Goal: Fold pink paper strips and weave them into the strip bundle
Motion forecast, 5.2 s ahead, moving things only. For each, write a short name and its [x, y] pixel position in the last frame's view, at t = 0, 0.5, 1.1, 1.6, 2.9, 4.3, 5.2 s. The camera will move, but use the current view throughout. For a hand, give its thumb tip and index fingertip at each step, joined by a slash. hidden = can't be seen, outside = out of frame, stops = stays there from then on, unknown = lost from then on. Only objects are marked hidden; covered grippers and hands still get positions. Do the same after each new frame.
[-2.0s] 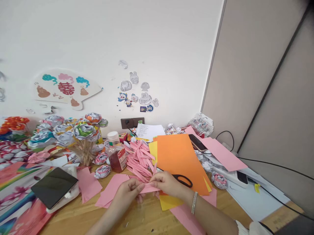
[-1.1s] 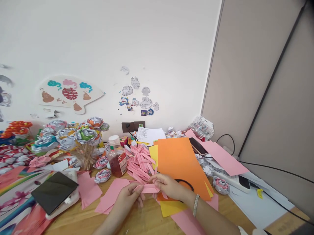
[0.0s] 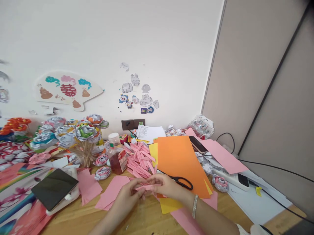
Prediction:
left hand: [148, 188]/[148, 183] [148, 189]/[146, 203] [141, 178]/[140, 184] [141, 179]/[140, 190] [132, 175]/[133, 178] [140, 195]/[147, 195] [114, 190]/[119, 189]
right hand: [149, 189]/[146, 184] [153, 186]/[152, 191] [152, 187]/[152, 193] [147, 195]/[155, 202] [140, 173]/[146, 156] [139, 182]/[138, 173] [137, 172]/[138, 169]

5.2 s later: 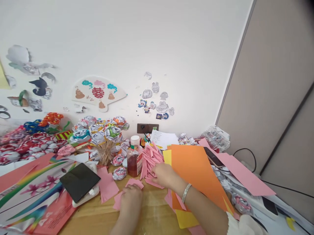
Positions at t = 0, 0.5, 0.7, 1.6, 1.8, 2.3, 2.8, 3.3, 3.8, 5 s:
flat pink paper rectangle: hidden hidden hidden hidden hidden hidden [158, 194] [160, 197] [159, 196] [170, 182]
right hand: [153, 176]/[153, 174] [158, 168]/[156, 169] [154, 151]/[155, 150] unknown

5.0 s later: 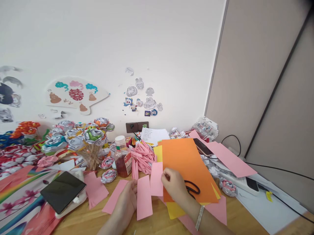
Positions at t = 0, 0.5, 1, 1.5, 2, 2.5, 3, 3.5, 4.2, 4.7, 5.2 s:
creased pink paper rectangle: [144, 197] [149, 206] [150, 208] [149, 205] [150, 192] [151, 193] [151, 194] [150, 200] [150, 204] [152, 196] [160, 176]
flat pink paper rectangle: [156, 179] [173, 167] stops
left hand: [140, 181]/[143, 180] [152, 187]/[153, 187] [154, 187]/[159, 191] [158, 192]/[151, 178] [155, 187]/[154, 197] [156, 188]/[159, 191] [156, 188]/[156, 199] [157, 188]/[155, 200] [157, 192]/[155, 201] [159, 201]/[151, 205] [158, 196]/[151, 201]
right hand: [165, 176]/[166, 182] [165, 173]/[164, 172] [152, 190]/[154, 182] [154, 187]/[152, 186] [154, 186]/[154, 185] [154, 184]/[152, 188] [154, 183]/[153, 189] [153, 183]/[154, 189] [154, 183]/[157, 189] [158, 177]/[159, 182] [168, 165]/[169, 170]

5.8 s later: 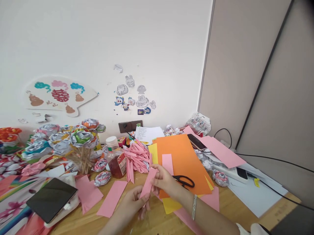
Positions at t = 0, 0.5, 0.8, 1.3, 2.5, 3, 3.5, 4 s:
creased pink paper rectangle: [148, 183] [149, 187] [146, 202] [145, 194] [147, 205] [148, 216] [148, 209] [146, 200]
right hand: [150, 180]/[149, 169] [155, 171]/[151, 165] [151, 180]/[147, 174] [152, 176]/[149, 182] [148, 190]/[151, 190] [149, 195]/[154, 195] [148, 188]/[148, 187] [150, 176]/[148, 184]

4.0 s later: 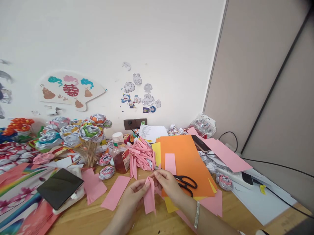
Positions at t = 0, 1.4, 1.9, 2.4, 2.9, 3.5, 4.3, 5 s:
creased pink paper rectangle: [149, 196] [150, 205] [149, 208] [154, 199] [154, 203] [147, 211] [145, 212] [146, 219]
left hand: [152, 181]/[156, 179] [154, 185]/[155, 192] [153, 182]/[154, 192] [149, 180]/[153, 187] [150, 182]/[151, 187] [152, 184]/[153, 191] [151, 185]/[150, 196] [155, 190]/[148, 204]
right hand: [154, 173]/[151, 180] [150, 186]/[152, 185] [148, 189]/[151, 185] [153, 176]/[151, 184] [151, 180]/[146, 183] [153, 189]/[156, 191] [151, 192]/[161, 201] [151, 199]/[163, 198]

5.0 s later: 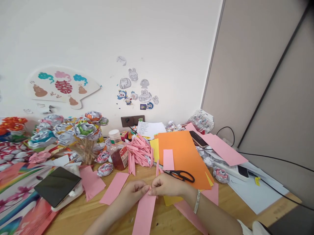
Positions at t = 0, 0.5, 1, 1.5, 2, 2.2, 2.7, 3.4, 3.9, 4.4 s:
creased pink paper rectangle: [144, 213] [144, 205] [160, 194] [160, 195] [161, 198] [160, 199] [158, 201] [155, 197] [154, 196] [157, 199]
left hand: [152, 185]/[146, 199] [150, 179]/[146, 191] [151, 181]/[148, 193] [151, 187]/[149, 197] [151, 186]/[147, 196] [150, 187]/[146, 196] [150, 188]/[146, 197] [148, 185]/[143, 193] [149, 183]/[143, 196] [149, 182]/[145, 196]
right hand: [149, 194]/[161, 193] [150, 186]/[157, 193] [153, 178]/[154, 184] [152, 181]/[153, 187] [152, 181]/[161, 186] [152, 181]/[163, 184] [153, 186]/[161, 193] [152, 183]/[145, 181] [151, 185]/[144, 183] [149, 183]/[155, 189]

